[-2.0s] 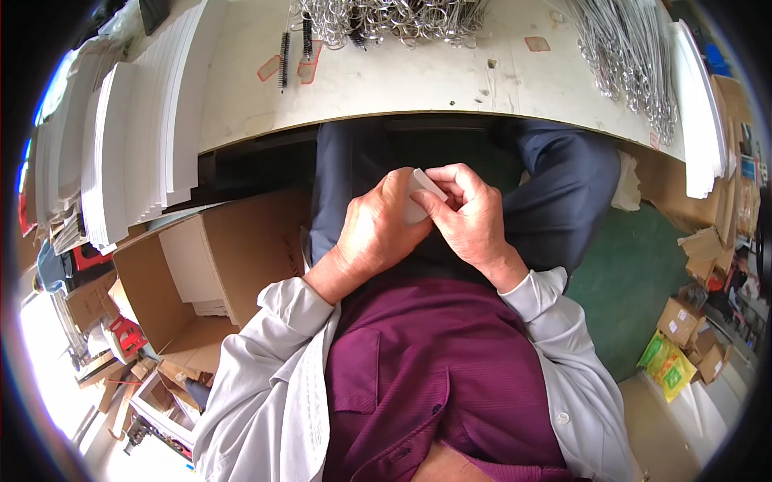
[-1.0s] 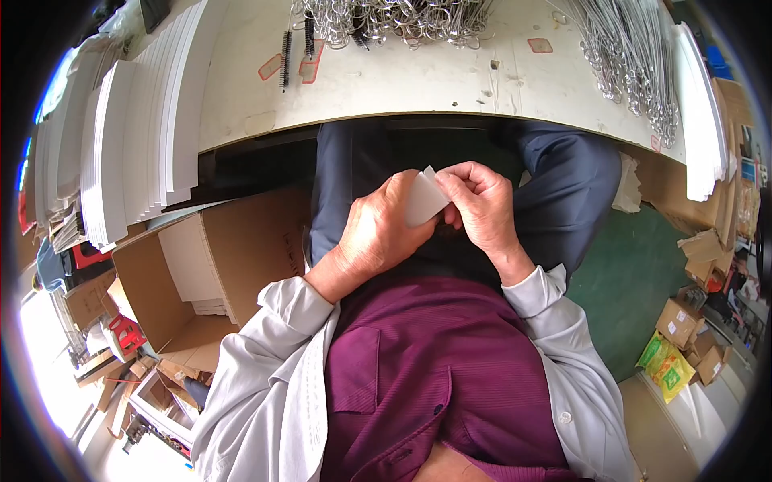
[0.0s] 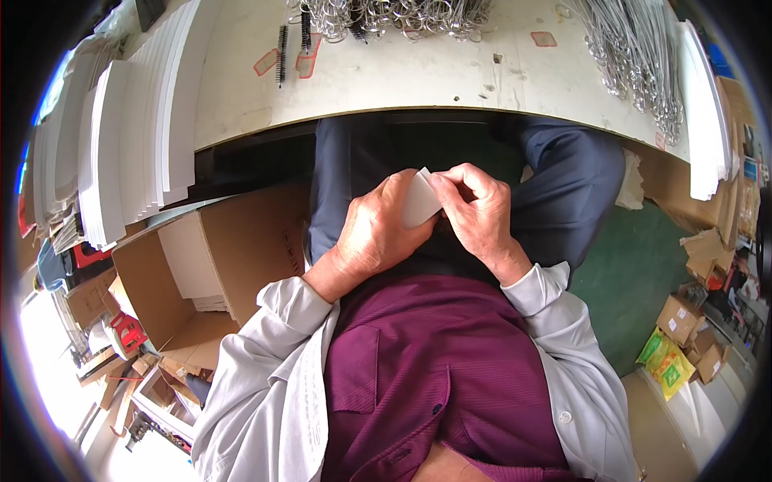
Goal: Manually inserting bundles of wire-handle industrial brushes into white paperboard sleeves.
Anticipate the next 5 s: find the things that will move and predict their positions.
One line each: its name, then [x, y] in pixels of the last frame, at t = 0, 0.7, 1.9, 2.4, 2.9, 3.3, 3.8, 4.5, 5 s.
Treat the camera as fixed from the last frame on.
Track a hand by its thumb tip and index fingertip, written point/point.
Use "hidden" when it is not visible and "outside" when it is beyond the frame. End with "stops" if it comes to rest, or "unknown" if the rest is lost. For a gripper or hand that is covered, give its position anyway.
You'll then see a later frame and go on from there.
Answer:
white paperboard sleeve: [420, 200] [412, 200] [89, 154] [87, 130] hidden hidden hidden hidden hidden
white paperboard sleeve: hidden hidden hidden hidden hidden hidden [690, 105] [693, 112] [698, 119]
left hand: [429, 214]/[414, 172] [421, 213]/[407, 171] [123, 149]/[115, 146] [127, 136]/[104, 121] [270, 54]/[260, 37] [263, 53]/[254, 42] [258, 55]/[249, 47] [264, 56]/[257, 47] [269, 57]/[264, 47]
right hand: [433, 181]/[436, 182] [416, 207]/[420, 168] [416, 82]/[414, 78] [425, 88]/[421, 83] [593, 110]/[593, 105] [684, 168]/[706, 160] [686, 167]/[705, 155] [693, 176]/[713, 165] [695, 178]/[718, 174]

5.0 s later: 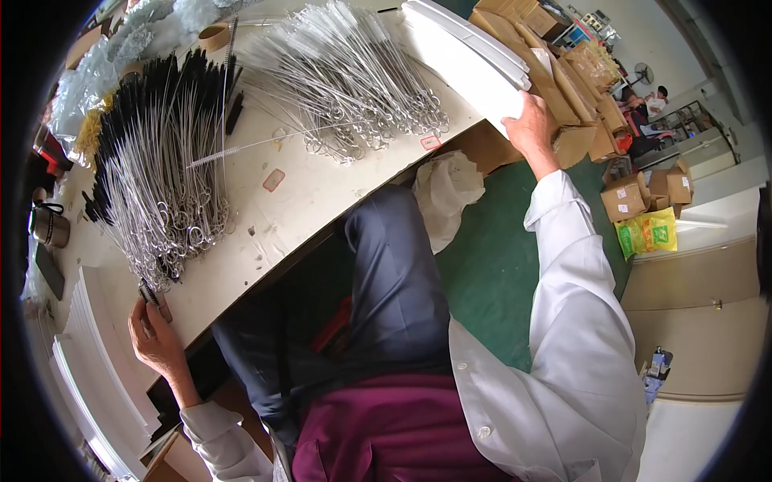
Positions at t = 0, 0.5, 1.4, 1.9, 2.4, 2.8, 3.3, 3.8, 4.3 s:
white paperboard sleeve: [468, 72] [468, 73] [237, 320] [219, 321] [220, 328] [215, 333] [218, 326] [226, 310] [233, 294]
left hand: [147, 306]/[141, 300] [147, 307]/[141, 300] [268, 327]/[237, 278] [252, 319]/[226, 274] [254, 314]/[229, 273] [254, 315]/[230, 273] [253, 314]/[232, 277] [260, 299]/[236, 261] [257, 307]/[225, 266]
right hand: [506, 117]/[522, 90] [498, 119]/[519, 94] [297, 312]/[255, 284] [294, 283]/[281, 248] [274, 286]/[276, 260] [267, 280]/[273, 270] [272, 274]/[273, 276] [272, 285]/[244, 248] [273, 286]/[242, 253]

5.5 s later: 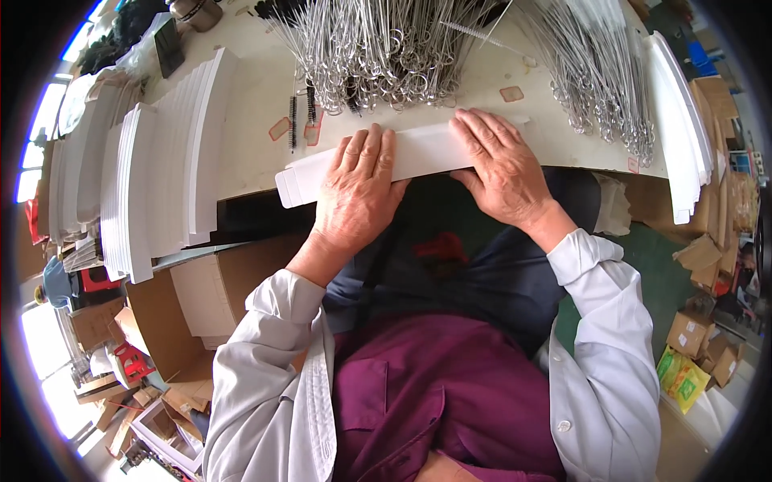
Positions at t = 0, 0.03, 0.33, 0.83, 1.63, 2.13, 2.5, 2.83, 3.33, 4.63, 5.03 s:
white paperboard sleeve: [404, 153] [405, 153] [411, 155] [417, 155] [386, 230] [409, 232] [410, 235] [409, 240] [412, 248] [417, 255] [410, 249]
left hand: [400, 174]/[390, 130] [398, 175]/[390, 129] [380, 181]/[388, 134] [323, 186]/[331, 144] [409, 241]/[394, 194] [417, 257]/[404, 201] [421, 254]/[412, 203] [424, 254]/[412, 220] [429, 253]/[413, 227] [426, 268]/[410, 235] [421, 262]/[403, 229]
right hand: [459, 171]/[453, 125] [453, 172]/[448, 126] [429, 170]/[413, 136] [500, 163]/[510, 111] [453, 214]/[460, 180] [437, 222]/[433, 220] [421, 239]/[421, 242] [419, 245]/[423, 246] [424, 243]/[422, 221] [422, 231]/[425, 241] [416, 250]/[415, 229]

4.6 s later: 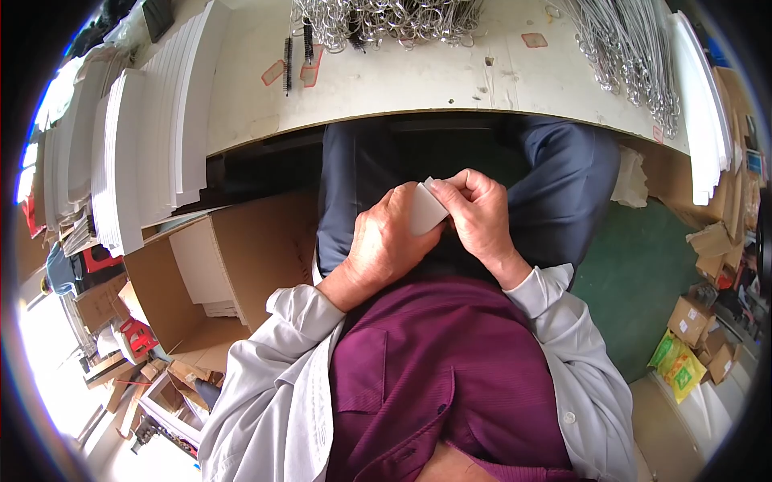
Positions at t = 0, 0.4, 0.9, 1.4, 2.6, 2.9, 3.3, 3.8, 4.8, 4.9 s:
white paperboard sleeve: [426, 208] [419, 202] [412, 198] [260, 150] [242, 110] stops
bundle of white-bristled wire brushes: outside outside outside outside outside outside outside outside [651, 85] [630, 82]
left hand: [436, 224]/[418, 187] [430, 218]/[411, 182] [428, 213]/[408, 174] [294, 125]/[253, 106] [411, 89]/[409, 74] [407, 90]/[405, 70] [411, 95]/[411, 72] [516, 38]/[524, 16] [578, 122]/[564, 119] [568, 122]/[559, 128]
right hand: [431, 183]/[435, 194] [424, 204]/[424, 181] [426, 199]/[423, 174] [494, 85]/[497, 74] [566, 28]/[576, 13] [628, 46]/[635, 34] [633, 62]/[637, 60] [660, 51]/[658, 46] [600, 139]/[618, 122] [577, 145]/[594, 122]

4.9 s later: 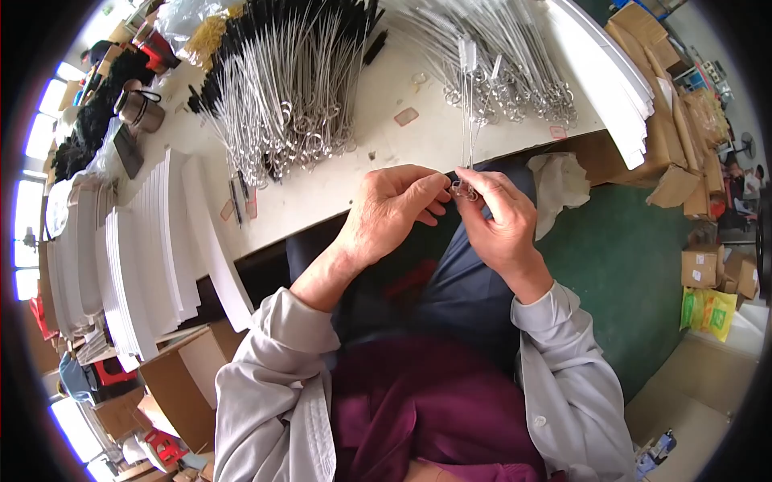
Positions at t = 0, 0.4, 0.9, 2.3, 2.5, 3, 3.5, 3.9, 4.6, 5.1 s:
bundle of white-bristled wire brushes: [468, 120] [451, 137] [458, 131] [465, 131] [452, 135] [450, 154] [450, 171] [441, 184] [443, 247] [446, 227]
left hand: [441, 181]/[445, 185] [433, 194]/[438, 198] [441, 193]/[440, 199] [439, 213]/[439, 218] [426, 238]/[426, 240] [415, 241]/[421, 222] [406, 254]/[405, 265] [385, 252]/[383, 266] [369, 256]/[379, 257] [356, 220]/[366, 216]
right hand: [463, 192]/[463, 168] [442, 209]/[444, 180] [456, 138]/[449, 150] [475, 125]/[452, 123] [459, 139]/[439, 141] [444, 163]/[430, 169] [438, 184]/[424, 189] [436, 203]/[429, 207] [415, 257]/[416, 249] [433, 221]/[432, 218]

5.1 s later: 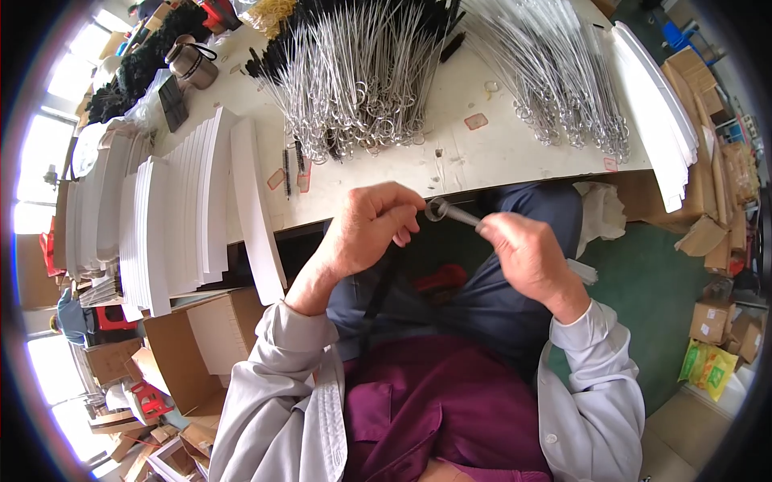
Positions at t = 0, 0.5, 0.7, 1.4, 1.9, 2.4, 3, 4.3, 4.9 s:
bundle of white-bristled wire brushes: [507, 235] [552, 147] [513, 157] [491, 165] [530, 122] [448, 128] [443, 126] [456, 202] [465, 203]
bundle of black-bristled wire brushes: hidden hidden hidden [424, 71] [423, 65] [414, 49] [358, 34] [261, 65] [468, 189]
left hand: [412, 213]/[422, 210] [413, 140]/[404, 129] [416, 138]/[403, 139] [417, 132]/[411, 130] [410, 127]/[406, 123] [378, 98]/[379, 100] [260, 47]/[273, 44] [85, 85]/[133, 34] [455, 318]/[460, 314]
right hand: [488, 227]/[488, 224] [552, 87]/[533, 85] [518, 95]/[501, 94] [499, 110]/[482, 113] [528, 59]/[507, 66] [448, 65]/[434, 72] [441, 66]/[426, 73] [454, 120]/[434, 138] [478, 125]/[455, 129]

